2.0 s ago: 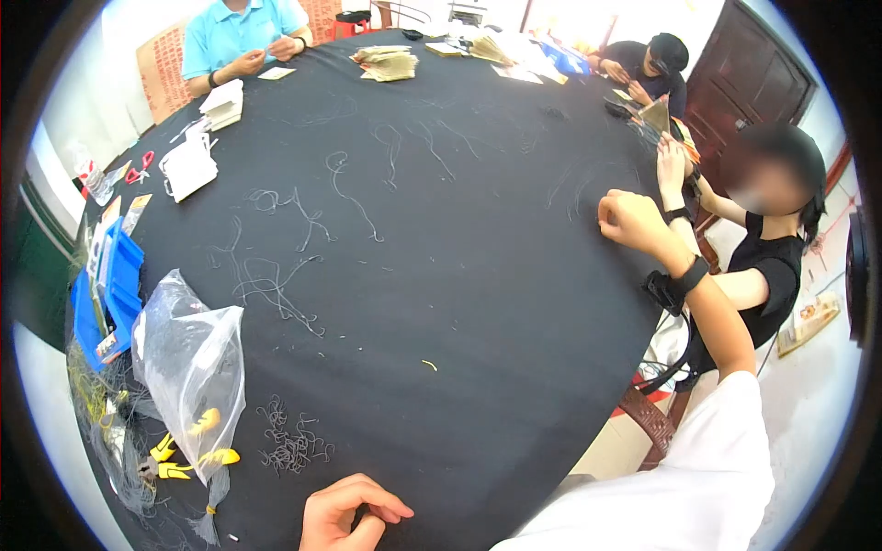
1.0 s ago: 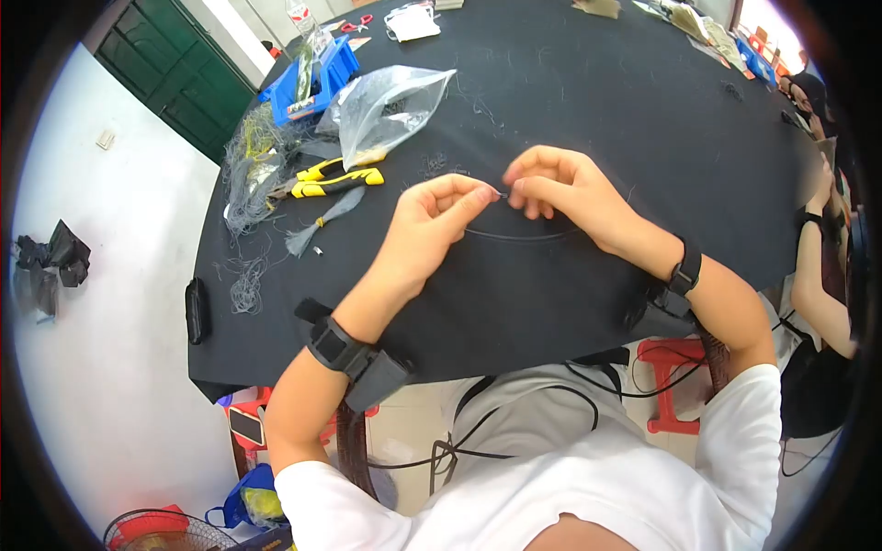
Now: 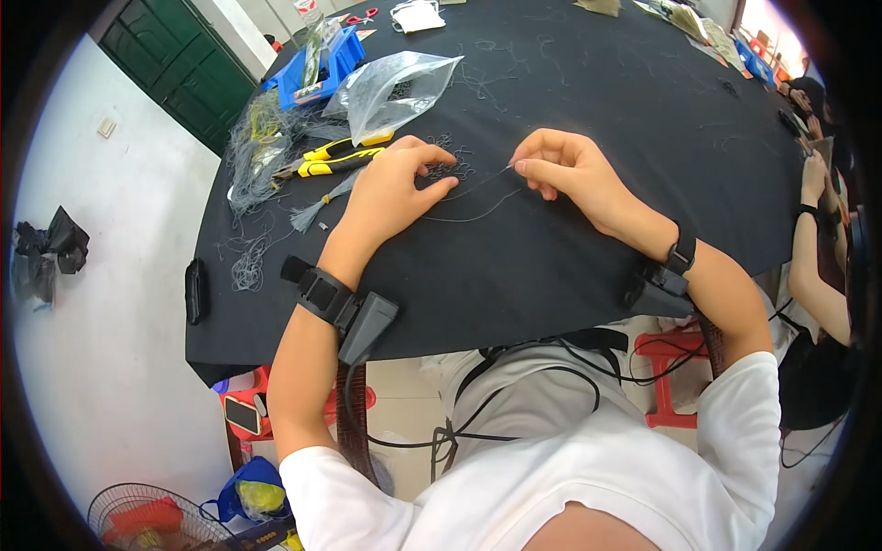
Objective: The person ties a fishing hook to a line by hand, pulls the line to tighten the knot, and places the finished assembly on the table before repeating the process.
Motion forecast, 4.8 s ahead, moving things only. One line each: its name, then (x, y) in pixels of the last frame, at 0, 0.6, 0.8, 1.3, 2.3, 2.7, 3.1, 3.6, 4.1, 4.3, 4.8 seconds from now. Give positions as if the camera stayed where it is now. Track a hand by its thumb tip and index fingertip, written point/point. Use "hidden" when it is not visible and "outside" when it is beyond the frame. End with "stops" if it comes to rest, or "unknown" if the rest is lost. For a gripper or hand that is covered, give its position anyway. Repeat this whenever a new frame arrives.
thin gray fishing line: (466, 220) (463, 217) (462, 215) (488, 228) stops
small dark fishing hook: hidden (441, 151) (458, 151) (500, 173) (497, 180) (488, 177) (494, 177) (492, 160) (505, 172) stops
left hand: (448, 180)/(447, 167) (438, 158)/(430, 151) (455, 156)/(453, 151) (491, 175)/(498, 175) (485, 186)/(491, 175) (481, 178)/(481, 167) (485, 181)/(493, 165) (483, 169)/(486, 159) (494, 180)/(496, 173) stops
right hand: (520, 165)/(517, 166) (518, 167)/(515, 170) (517, 171)/(512, 171) (518, 176)/(508, 171) (514, 186)/(505, 182) (511, 188)/(501, 182) (512, 185)/(503, 180) (520, 169)/(512, 164) (521, 172)/(510, 163) (518, 178)/(509, 168) (518, 177)/(510, 171)

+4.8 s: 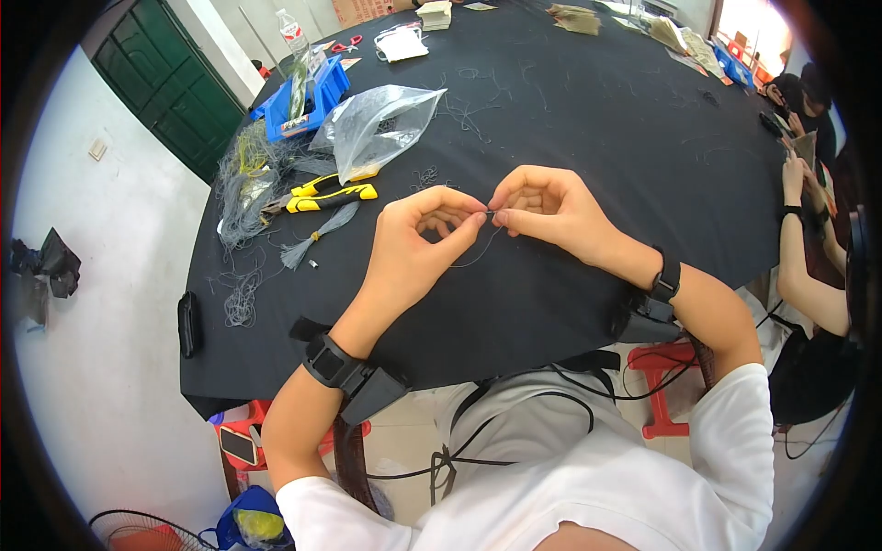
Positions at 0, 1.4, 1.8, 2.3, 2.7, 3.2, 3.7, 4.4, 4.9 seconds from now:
thin gray fishing line: (471, 262) (474, 262) (474, 264) (475, 263) (474, 262) (471, 265) (475, 181) (537, 188) (520, 234)
small dark fishing hook: (489, 212) (495, 213) (494, 216) (490, 213) (487, 213) (481, 206) (534, 272) (515, 256) (492, 217)
left hand: (477, 222)/(479, 210) (486, 217)/(489, 213) (485, 220)/(485, 219) (478, 216)/(478, 216) (479, 218)/(477, 219) (469, 217)/(468, 207) (509, 270)/(516, 265) (501, 259)/(500, 253) (473, 224)/(474, 215)
right hand: (503, 215)/(495, 209) (503, 216)/(505, 215) (503, 218)/(500, 215) (502, 212)/(496, 213) (503, 212)/(496, 212) (512, 212)/(490, 225) (511, 192)/(475, 208) (594, 100)/(573, 99) (537, 166)/(527, 184)

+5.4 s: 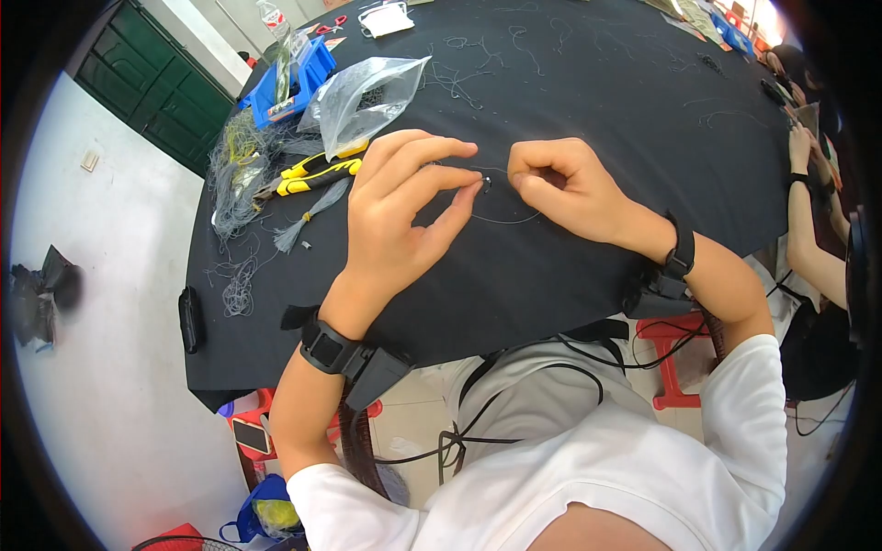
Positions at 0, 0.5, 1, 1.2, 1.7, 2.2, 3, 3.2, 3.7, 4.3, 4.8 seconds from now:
thin gray fishing line: (504, 222) (504, 221) (504, 227) (507, 233) (510, 235) (509, 235) (508, 242) (510, 245) (490, 200) (500, 202) (509, 205)
left hand: (465, 187)/(467, 179) (465, 187)/(468, 181) (467, 189)/(466, 181) (476, 185)/(474, 181) (476, 189)/(471, 188) (473, 194)/(466, 193) (467, 175)/(468, 174) (465, 175)/(466, 175) (462, 182)/(459, 177) (477, 193)/(468, 187) (478, 200)/(471, 191)
right hand: (523, 183)/(537, 192) (521, 186)/(539, 193) (513, 187)/(524, 195) (497, 189)/(497, 191) (499, 192)/(502, 193) (498, 194)/(501, 197) (495, 187)/(498, 194) (490, 203)/(495, 207) (506, 193)/(508, 185) (513, 184)/(512, 177) (512, 172)/(513, 167)

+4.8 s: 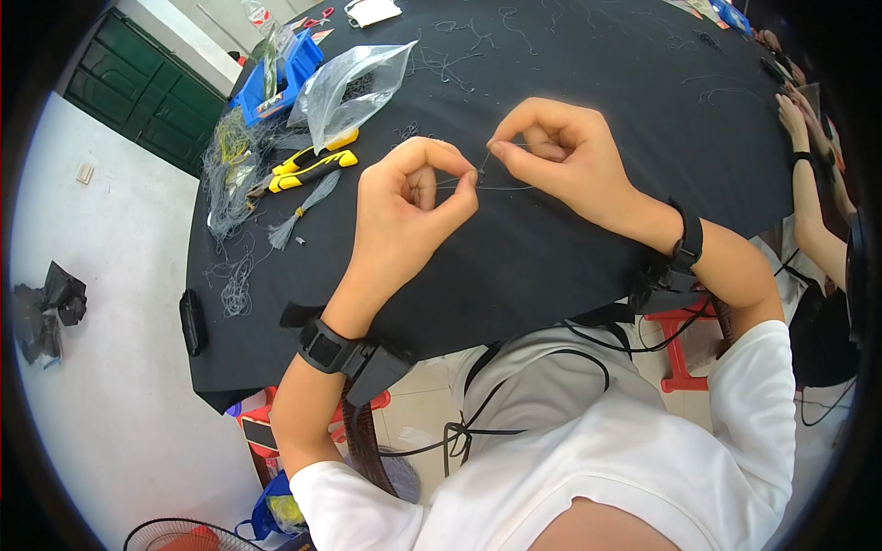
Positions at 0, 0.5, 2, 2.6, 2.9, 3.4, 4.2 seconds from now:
thin gray fishing line: (502, 189) (519, 220) (518, 190) (509, 216) (505, 238) (484, 183) (519, 212)
small dark fishing hook: (481, 172) (490, 180) (503, 184) (491, 169) (486, 161) (484, 163) (505, 177)
left hand: (469, 185)/(461, 175) (478, 192)/(475, 178) (485, 196)/(480, 186) (472, 185)/(472, 174) (473, 178)/(470, 165) (473, 179)/(470, 167) (482, 191)/(483, 180)
right hand: (503, 154)/(504, 148) (493, 178)/(490, 183) (507, 158)/(509, 150) (499, 169)/(499, 173) (491, 194)/(503, 200) (499, 198)/(508, 187) (500, 170)/(510, 177)

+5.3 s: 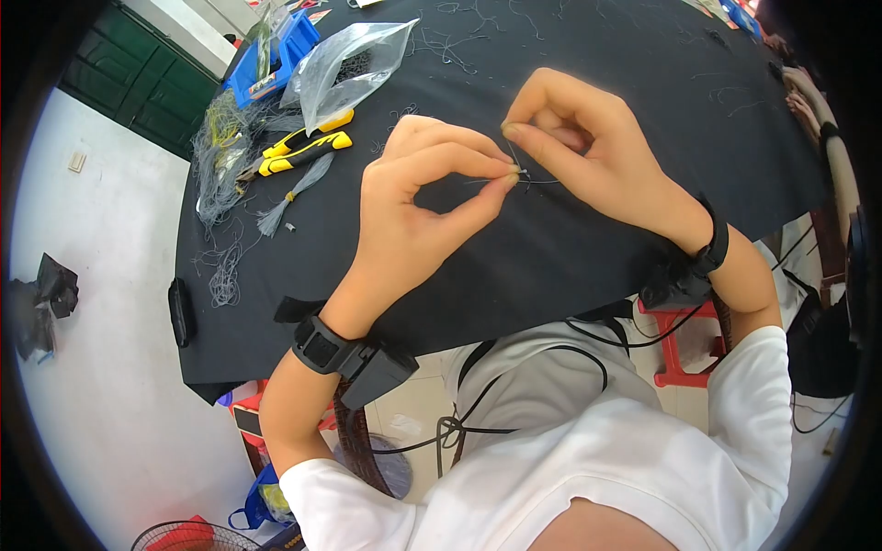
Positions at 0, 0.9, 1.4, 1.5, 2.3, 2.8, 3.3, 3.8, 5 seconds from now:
thin gray fishing line: (542, 182) (485, 189) (546, 175) (547, 183) (494, 186) (543, 184) (481, 198) (541, 181) hidden
small dark fishing hook: (524, 174) (492, 143) (530, 178) (529, 178) (500, 151) (528, 174) (484, 134) (524, 176) (481, 145)
left hand: (488, 186)/(499, 170) (475, 161)/(476, 147) (503, 188)/(507, 178) (493, 190)/(503, 175) (480, 168)/(481, 153) (501, 184)/(505, 176) (464, 154)/(464, 141) (501, 186)/(500, 175) (452, 137)/(463, 132)
right hand: (522, 137)/(531, 132) (511, 194)/(515, 185) (533, 130)/(537, 127) (523, 135)/(533, 137) (513, 187)/(525, 176) (518, 140)/(527, 139) (499, 196)/(512, 198) (520, 134)/(533, 128) (482, 218)/(495, 222)

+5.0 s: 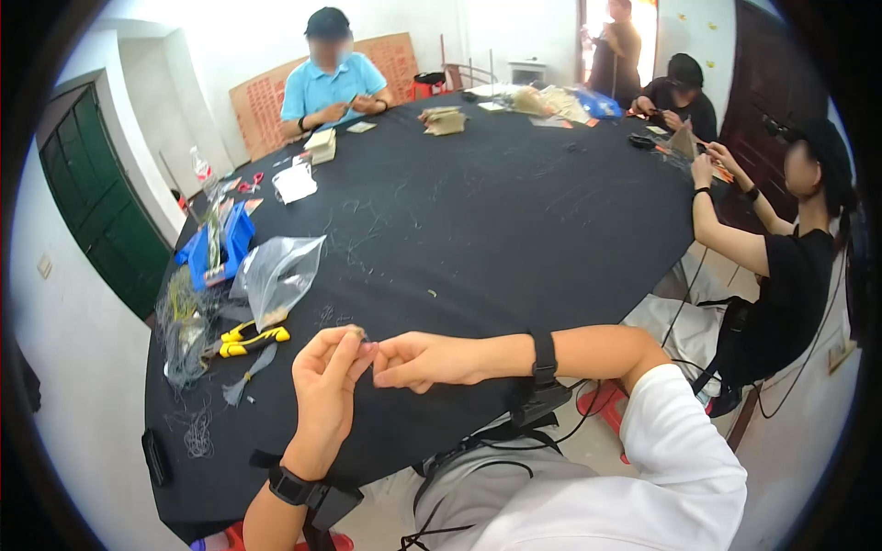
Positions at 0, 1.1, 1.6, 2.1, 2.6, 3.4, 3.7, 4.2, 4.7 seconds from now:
thin gray fishing line: hidden hidden (368, 321) (347, 317) (328, 314) (309, 302) hidden hidden hidden
small dark fishing hook: (367, 339) (371, 311) (362, 312) (369, 330) hidden hidden hidden (366, 312) (379, 321)
left hand: (349, 337)/(355, 332) (363, 317)/(361, 312) (355, 318)/(351, 311) (358, 325)/(347, 321) (252, 294)/(242, 296) (208, 294)/(203, 296) (238, 278)/(238, 274) (355, 321)/(355, 307) (369, 329)/(364, 299)
right hand: (377, 381)/(387, 382) (382, 315)/(374, 322) (378, 325)/(370, 331) (381, 332)/(382, 339) (383, 333)/(388, 340) (393, 307)/(397, 318) (436, 217)/(431, 229) (386, 324)/(366, 307) (388, 322)/(383, 317)

